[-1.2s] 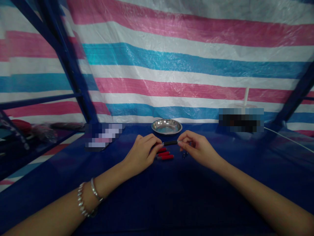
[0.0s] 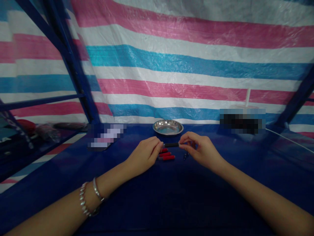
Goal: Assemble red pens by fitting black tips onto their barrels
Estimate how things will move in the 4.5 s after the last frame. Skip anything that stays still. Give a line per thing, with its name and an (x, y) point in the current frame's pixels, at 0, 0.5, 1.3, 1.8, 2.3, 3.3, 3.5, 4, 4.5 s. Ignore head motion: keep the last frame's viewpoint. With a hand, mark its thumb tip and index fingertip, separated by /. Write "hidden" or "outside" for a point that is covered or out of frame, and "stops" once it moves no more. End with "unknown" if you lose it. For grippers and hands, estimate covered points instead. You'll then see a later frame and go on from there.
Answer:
black pen: (170, 145) (169, 145) (166, 144) (153, 136) (156, 142) (157, 141) (156, 139) (156, 145) (156, 147)
left hand: (163, 144)/(161, 154) (162, 139)/(156, 154) (159, 139)/(153, 152) (149, 137)/(146, 143) (151, 143)/(148, 145) (151, 142)/(151, 143) (149, 140)/(150, 142) (149, 145)/(150, 145) (148, 145)/(151, 144)
right hand: (181, 146)/(180, 145) (182, 146)/(179, 148) (184, 147)/(178, 150) (182, 147)/(179, 147) (180, 149)/(179, 148) (181, 147)/(179, 148) (181, 147)/(179, 147) (181, 147)/(179, 148) (183, 150)/(179, 153)

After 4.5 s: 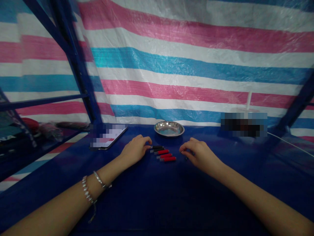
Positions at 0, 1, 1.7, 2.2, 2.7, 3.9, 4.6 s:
red pen: (168, 159) (168, 159) (168, 159) (168, 160) (170, 144) (173, 149) (171, 149)
small pen tip: hidden hidden (185, 158) (183, 155) (183, 143) (182, 148) (181, 148)
left hand: (150, 146)/(152, 145) (162, 159)/(158, 157) (161, 162)/(159, 158) (162, 163)/(160, 163) (164, 148)/(161, 151) (165, 150)/(164, 157) (165, 147)/(162, 158)
right hand: (185, 152)/(180, 154) (185, 154)/(183, 151) (189, 159)/(186, 158) (185, 154)/(184, 153) (183, 145)/(182, 143) (180, 150)/(182, 148) (179, 151)/(180, 149)

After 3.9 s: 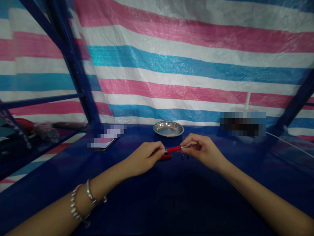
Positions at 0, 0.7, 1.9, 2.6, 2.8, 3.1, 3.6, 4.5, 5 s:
left hand: (165, 150)/(164, 157) (165, 147)/(161, 159) (165, 146)/(160, 159) (167, 150)/(164, 156) (167, 150)/(164, 155) (167, 152)/(163, 153) stops
right hand: (181, 151)/(182, 148) (179, 151)/(180, 149) (179, 153)/(180, 149) (181, 148)/(182, 148) (182, 146)/(182, 148) (181, 146)/(181, 154) stops

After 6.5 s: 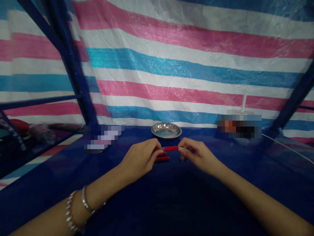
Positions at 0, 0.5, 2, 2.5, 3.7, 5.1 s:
red pen: (170, 149) (168, 158) (164, 166) stops
red pen: (163, 159) hidden (163, 156) (168, 152) (170, 153) (169, 151)
small pen tip: (180, 149) (177, 158) (172, 164) stops
left hand: (161, 151)/(159, 153) (161, 159)/(158, 160) (157, 158)/(155, 159) (161, 155)/(160, 156) (163, 156)/(161, 158) (163, 147)/(159, 161)
right hand: (179, 149)/(179, 153) (182, 156)/(181, 154) (181, 150)/(177, 147) (178, 151)/(176, 149) stops

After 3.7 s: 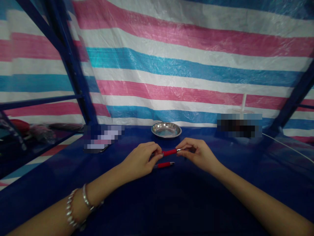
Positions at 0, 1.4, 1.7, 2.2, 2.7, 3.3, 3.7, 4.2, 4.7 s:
red pen: (169, 153) (169, 150) (169, 150) (169, 146) (170, 148) (165, 150) (158, 161) (160, 163) (160, 163)
small pen tip: (179, 150) (179, 148) (178, 148) (178, 143) (179, 147) (173, 150) (168, 161) stops
left hand: (162, 155)/(161, 157) (163, 146)/(159, 160) (164, 147)/(161, 159) (163, 148)/(160, 154) (164, 148)/(161, 153) (160, 150)/(156, 154) (156, 161)/(152, 162) (153, 154)/(152, 154) (153, 157)/(152, 155)
right hand: (177, 153)/(177, 151) (177, 152)/(178, 149) (177, 150)/(177, 149) (178, 147)/(175, 143) (178, 146)/(180, 156) (185, 140)/(185, 144) (185, 153)/(184, 149) (185, 160)/(184, 158) (183, 155)/(185, 154)

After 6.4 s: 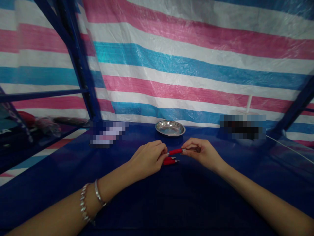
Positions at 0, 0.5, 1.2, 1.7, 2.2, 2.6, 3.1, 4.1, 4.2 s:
red pen: (175, 151) (175, 151) (176, 150) (176, 149) (176, 148) (176, 148) (176, 148) (166, 154) (166, 155)
small pen tip: (184, 149) (183, 149) (184, 148) (184, 148) (184, 147) (185, 146) (185, 147) (173, 154) (173, 155)
left hand: (166, 154)/(165, 157) (166, 154)/(166, 156) (167, 153)/(166, 154) (167, 152)/(167, 153) (167, 151)/(167, 152) (167, 151)/(167, 152) (168, 150)/(167, 151) (158, 152)/(158, 154) (158, 153)/(157, 154)
right hand: (182, 153)/(183, 150) (183, 151)/(183, 150) (183, 147)/(183, 156) (183, 146)/(184, 148) (183, 146)/(184, 152) (182, 148)/(183, 149) (184, 147)/(186, 155) (190, 150)/(192, 147) (190, 152)/(192, 149)

